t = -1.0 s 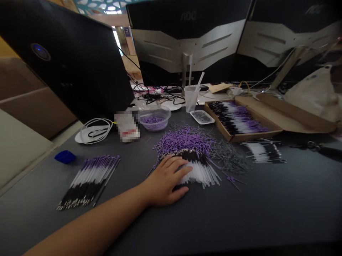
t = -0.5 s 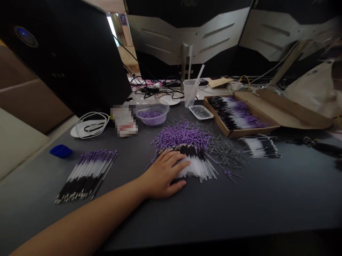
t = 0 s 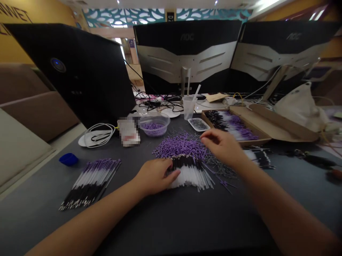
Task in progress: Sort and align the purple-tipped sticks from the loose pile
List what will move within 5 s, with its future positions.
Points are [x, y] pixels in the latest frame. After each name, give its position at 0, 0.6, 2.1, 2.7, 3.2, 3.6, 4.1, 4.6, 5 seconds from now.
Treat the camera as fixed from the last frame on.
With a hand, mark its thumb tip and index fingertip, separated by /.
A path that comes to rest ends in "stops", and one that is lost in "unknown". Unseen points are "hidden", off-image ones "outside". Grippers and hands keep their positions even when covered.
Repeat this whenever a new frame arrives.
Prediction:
clear pen refill with black ink: hidden hidden hidden [165, 160] [174, 165] [175, 170] stops
small purple plastic stick: hidden hidden hidden [188, 153] [182, 161] [187, 158] [187, 156] [187, 158] [185, 160]
left hand: [179, 173]/[172, 172] [174, 168]/[170, 175] [167, 158]/[166, 164] [167, 154]/[166, 153] [174, 167]/[177, 163] [177, 172]/[175, 175] [177, 174]/[175, 179] [178, 176]/[176, 181] [179, 177]/[175, 183]
right hand: [202, 143]/[199, 142] [193, 149]/[193, 151] unknown

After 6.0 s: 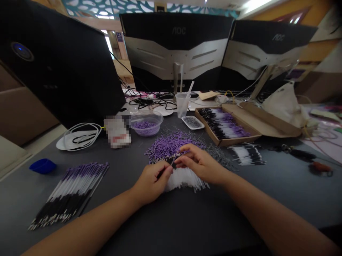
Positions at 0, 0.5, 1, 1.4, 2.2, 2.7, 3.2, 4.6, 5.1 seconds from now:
clear pen refill with black ink: [170, 165] [165, 165] [164, 162] [165, 164] [166, 164] [160, 159] [165, 162] [168, 162] [170, 165]
left hand: [171, 169]/[171, 176] [168, 166]/[168, 172] [166, 164]/[167, 171] [168, 166]/[168, 173] [167, 165]/[167, 172] [163, 162]/[167, 158] [167, 162]/[174, 155] [168, 165]/[171, 162] [171, 166]/[174, 163]
right hand: [182, 156]/[180, 153] [223, 171]/[221, 177] [197, 150]/[200, 153] [209, 158]/[213, 161] [204, 164]/[208, 165] [210, 168]/[210, 169] [181, 150]/[180, 145] [186, 150]/[186, 149] [180, 160]/[178, 158]

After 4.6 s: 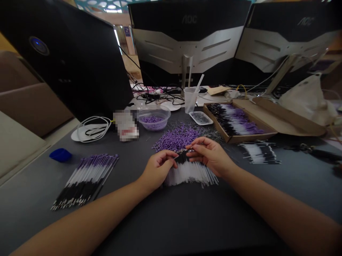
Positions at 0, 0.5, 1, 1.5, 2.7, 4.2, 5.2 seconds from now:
clear pen refill with black ink: [175, 156] [178, 159] [177, 157] [170, 155] [146, 178] [112, 175] [112, 175]
small purple plastic stick: [185, 151] [185, 152] [186, 154] [161, 143] [155, 159] [123, 158] [123, 158]
left hand: [175, 160]/[178, 157] [178, 160]/[180, 158] [178, 159]/[178, 158] [160, 139]/[158, 138] [153, 166]/[147, 167] [166, 150]/[163, 153] [164, 152]/[169, 155]
right hand: [194, 145]/[194, 144] [187, 156]/[185, 153] [190, 154]/[190, 158] [187, 171]/[197, 178] [191, 160]/[201, 168] [198, 145]/[199, 146] [190, 155]/[186, 154]

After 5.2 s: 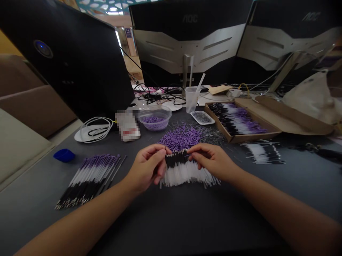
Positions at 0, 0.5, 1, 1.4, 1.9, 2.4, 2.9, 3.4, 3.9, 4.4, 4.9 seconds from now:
clear pen refill with black ink: [163, 162] [182, 166] [177, 159] [177, 161] [179, 164] [179, 164] [178, 167] [179, 169] [181, 168] [179, 161] [180, 160]
small purple plastic stick: [187, 151] [190, 153] [185, 155] [183, 159] [184, 163] [184, 163] [184, 166] [184, 169] [192, 172] [179, 144] hidden
left hand: [166, 151]/[170, 155] [184, 176]/[186, 162] [177, 162]/[177, 161] [174, 162]/[179, 160] [177, 168]/[182, 166] [177, 169]/[181, 166] [176, 170]/[179, 171] [175, 173]/[179, 172] [176, 170]/[182, 165] [176, 170]/[184, 166] [176, 168]/[182, 160]
right hand: [192, 155]/[188, 153] [194, 147]/[189, 144] [190, 157]/[183, 153] [189, 162]/[183, 158] [189, 163]/[184, 162] [189, 164]/[184, 164] [189, 168]/[184, 170] [188, 170]/[186, 174] [219, 153]/[221, 155] [204, 151]/[203, 150] [196, 147]/[200, 147]

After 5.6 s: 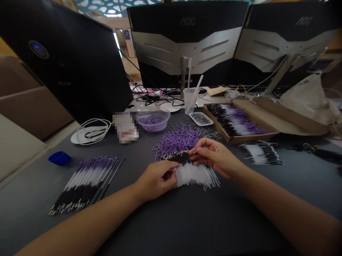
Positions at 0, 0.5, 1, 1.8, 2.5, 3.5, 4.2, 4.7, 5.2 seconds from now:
clear pen refill with black ink: [177, 166] [178, 162] [172, 159] [137, 151] [104, 181] [110, 174] stops
clear pen refill with black ink: hidden hidden hidden hidden [158, 179] [160, 177] [176, 163] [174, 160] [174, 159]
small purple plastic stick: hidden hidden [185, 153] [139, 134] [115, 160] hidden hidden hidden hidden
left hand: [173, 173]/[180, 166] [175, 172]/[183, 161] [171, 163]/[174, 160] [142, 137]/[142, 133] [110, 158]/[112, 158] [162, 168]/[154, 174] [170, 164]/[173, 154] [169, 163]/[171, 163] [171, 165]/[176, 160]
right hand: [196, 148]/[199, 148] [191, 157]/[188, 154] [199, 144]/[199, 146] [190, 162]/[190, 165] [190, 163]/[190, 167] [200, 148]/[197, 147] [192, 163]/[190, 163] [206, 150]/[205, 151] [214, 161]/[215, 162]

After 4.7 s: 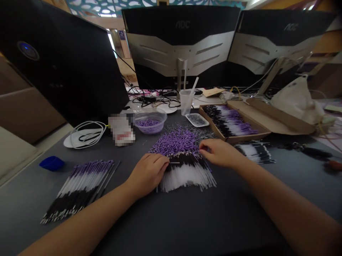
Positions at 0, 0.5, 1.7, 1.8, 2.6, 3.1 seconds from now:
clear pen refill with black ink: [171, 163] [171, 161] [174, 170] stops
small purple plastic stick: hidden hidden [191, 159] [191, 160] [182, 169] [181, 171]
left hand: [166, 165]/[168, 165] [168, 167]/[173, 162] [172, 174]/[178, 170] [173, 174]/[178, 170] [172, 175]/[176, 174] [173, 176]/[176, 176]
right hand: [202, 152]/[201, 153] [211, 162]/[211, 163] [189, 161]/[191, 161] [189, 161]/[191, 161] [187, 171]/[183, 171] [186, 172]/[182, 173]

